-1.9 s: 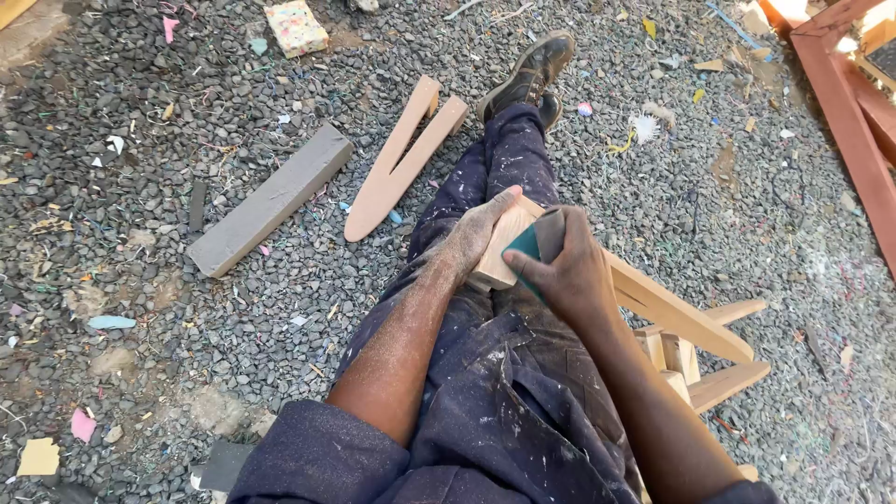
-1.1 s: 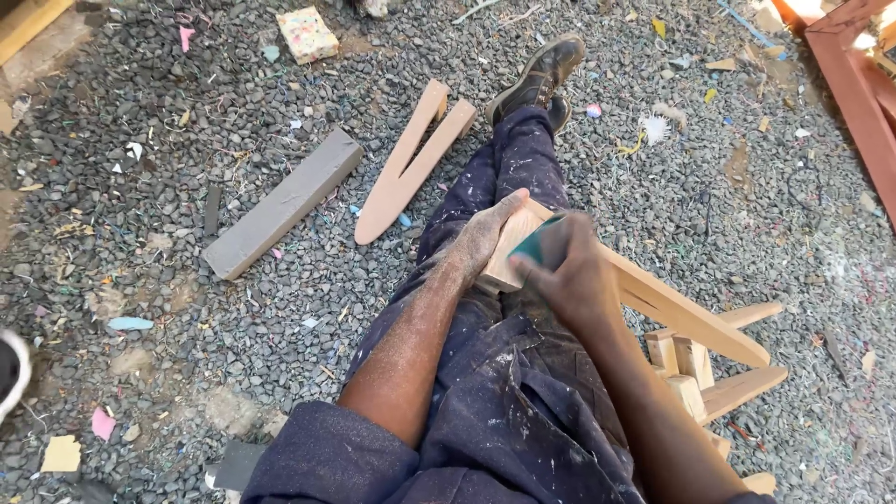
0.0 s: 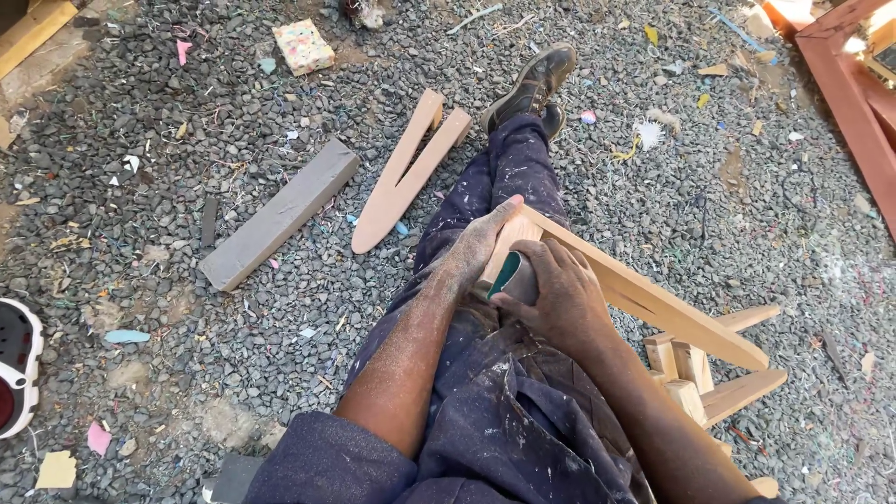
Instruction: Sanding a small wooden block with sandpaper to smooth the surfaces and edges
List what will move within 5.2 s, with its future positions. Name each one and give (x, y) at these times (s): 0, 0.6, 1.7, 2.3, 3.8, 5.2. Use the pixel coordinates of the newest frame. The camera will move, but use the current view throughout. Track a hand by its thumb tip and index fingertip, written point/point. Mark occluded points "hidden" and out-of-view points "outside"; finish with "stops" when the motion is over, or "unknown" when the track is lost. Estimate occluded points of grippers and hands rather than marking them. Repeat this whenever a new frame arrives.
folded green-backed sandpaper: (514, 277) (521, 275) (526, 269) (551, 284) (519, 298) (544, 278)
right hand: (500, 308)/(517, 251) (500, 300)/(523, 247) (493, 292)/(527, 239) (524, 302)/(558, 249) (502, 330)/(515, 266) (509, 277)/(554, 249)

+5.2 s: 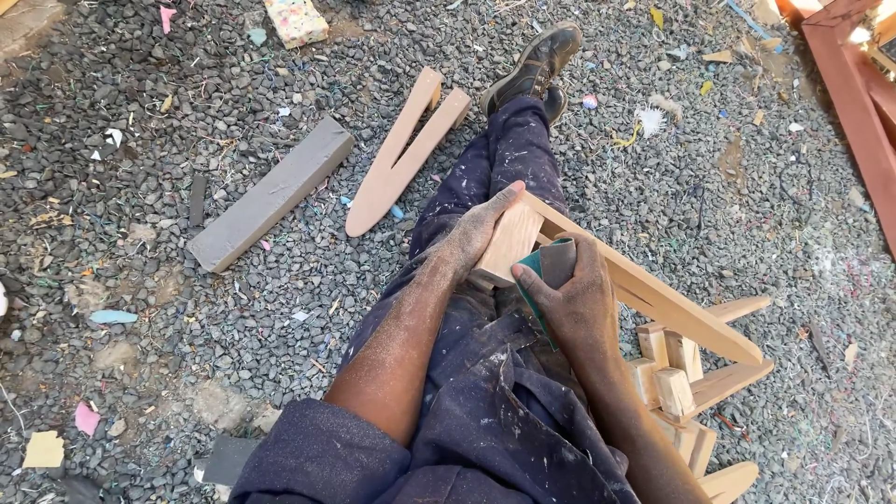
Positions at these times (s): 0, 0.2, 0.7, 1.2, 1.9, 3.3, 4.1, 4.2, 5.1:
wooden block with long tapered arms: (619, 272) (622, 272) (620, 270) (620, 275) (642, 292) (657, 306) (699, 254) (691, 245) (663, 217)
folded green-backed sandpaper: (547, 269) (549, 248) (551, 233) (547, 240) (582, 217) (606, 230) (611, 210) (606, 205) (579, 243)
left hand: (515, 189)/(520, 212) (521, 188)/(522, 211) (521, 187)/(526, 211) (515, 189)/(522, 215) (532, 248)/(488, 204) (534, 220)/(510, 224) (522, 224)/(535, 225) (528, 221)/(534, 207) (520, 219)/(523, 213)
right hand: (511, 267)/(559, 238) (519, 242)/(568, 222) (519, 232)/(566, 212) (513, 241)/(559, 218) (576, 181)/(591, 192) (598, 205)/(616, 228) (583, 198)/(627, 172) (579, 196)/(628, 166) (551, 234)/(615, 216)

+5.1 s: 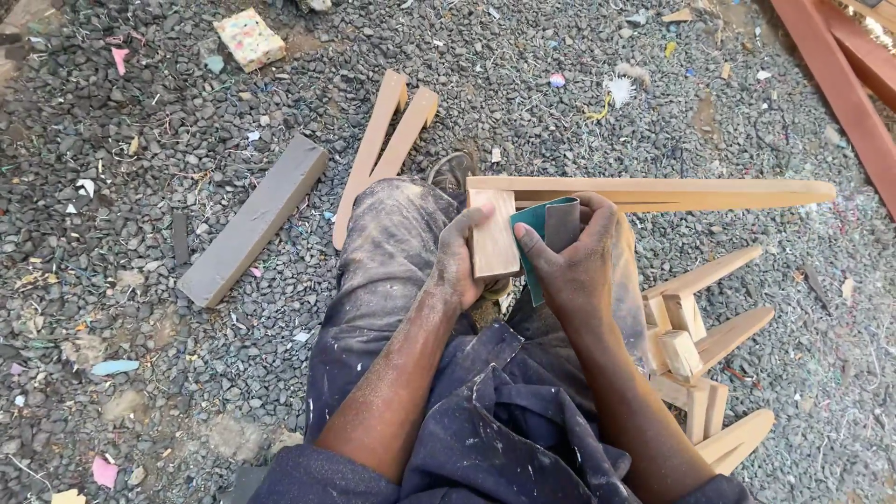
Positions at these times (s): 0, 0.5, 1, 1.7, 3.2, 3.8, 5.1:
wooden block with long tapered arms: (623, 192) (608, 207) (588, 199) (570, 195) stops
folded green-backed sandpaper: (546, 230) (528, 229) (501, 200) (504, 260) (483, 234) (501, 239) (485, 201)
left hand: (489, 215)/(494, 207) (471, 194)/(485, 207) (453, 185)/(479, 205) (460, 183)/(484, 213) (436, 177)/(466, 200) (437, 176)/(460, 200) (441, 178)/(464, 207)
right hand: (518, 226)/(577, 198) (501, 232)/(556, 196) (478, 198)/(530, 164) (472, 260)/(526, 227) (455, 229)/(504, 205) (470, 237)/(520, 212) (462, 205)/(505, 175)

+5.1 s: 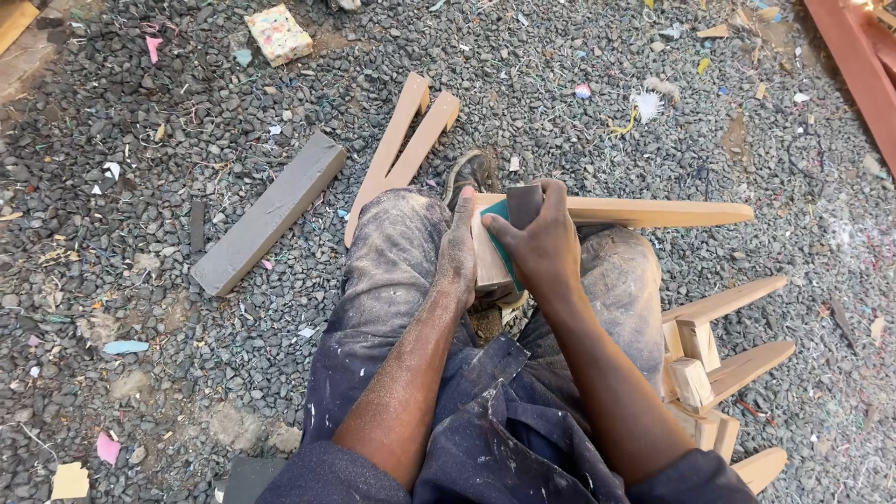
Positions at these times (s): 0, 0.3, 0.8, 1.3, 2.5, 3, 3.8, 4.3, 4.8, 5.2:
folded green-backed sandpaper: (511, 213) (531, 270) (522, 267) (512, 245) (516, 263) (540, 264) (523, 223) (521, 207) (518, 206) (529, 269)
right hand: (488, 215)/(533, 188) (504, 264)/(551, 239) (495, 261)/(543, 235) (491, 243)/(534, 218) (487, 259)/(536, 235) (513, 259)/(560, 238) (492, 224)/(544, 202) (495, 206)/(544, 187) (490, 208)/(542, 185) (502, 263)/(550, 242)

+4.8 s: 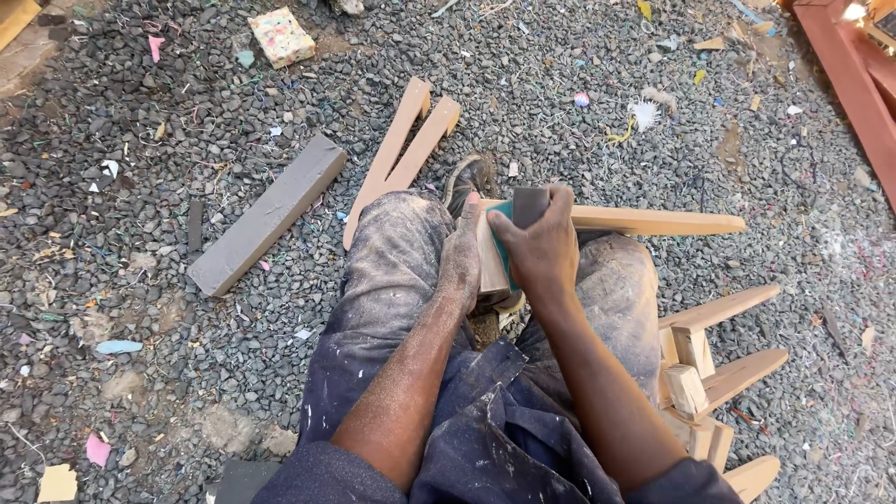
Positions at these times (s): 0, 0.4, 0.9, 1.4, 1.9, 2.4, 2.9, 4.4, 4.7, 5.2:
folded green-backed sandpaper: (518, 213) (529, 275) (524, 267) (515, 235) (519, 224) (520, 220) (515, 211) (518, 230) (516, 265) (512, 270)
left hand: (482, 194)/(494, 228) (477, 195)/(493, 231) (477, 194)/(493, 228) (476, 197)/(489, 218) (481, 196)/(494, 228) (483, 191)/(495, 225) (478, 196)/(491, 224) (482, 195)/(494, 225) (474, 197)/(490, 226) (459, 193)/(476, 225)
right hand: (491, 214)/(542, 192) (502, 268)/(549, 248) (497, 263)/(548, 241) (489, 236)/(538, 217) (493, 224)/(544, 204) (496, 219)/(544, 192) (494, 214)/(536, 185) (494, 227)/(545, 206) (491, 260)/(538, 239) (482, 262)/(532, 244)

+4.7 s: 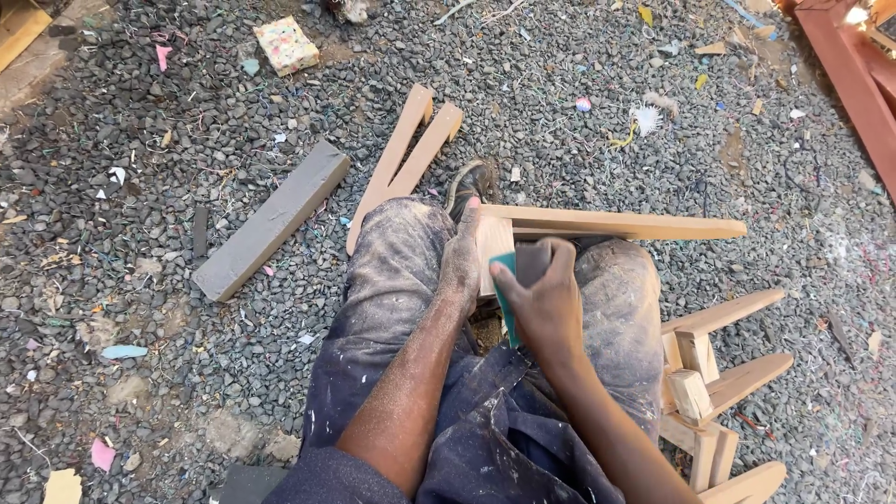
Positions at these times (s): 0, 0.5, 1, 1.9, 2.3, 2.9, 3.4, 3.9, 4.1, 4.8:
folded green-backed sandpaper: (518, 267) (515, 273) (512, 276) (516, 226) (530, 232) (545, 216) (525, 249) (530, 243) (526, 239) (503, 241)
left hand: (476, 200)/(492, 229) (461, 196)/(478, 228) (468, 192)/(485, 224) (474, 193)/(494, 226) (469, 194)/(490, 224) (469, 194)/(493, 229) (489, 188)/(485, 219) (498, 203)/(475, 220) (495, 198)/(485, 222) (479, 214)/(479, 234)
right hand: (493, 263)/(540, 242) (484, 265)/(534, 246) (487, 276)/(533, 255) (495, 226)/(540, 207) (506, 237)/(554, 208) (513, 228)/(559, 192) (507, 274)/(517, 223) (549, 236)/(536, 226) (512, 257)/(525, 217) (500, 256)/(491, 215)

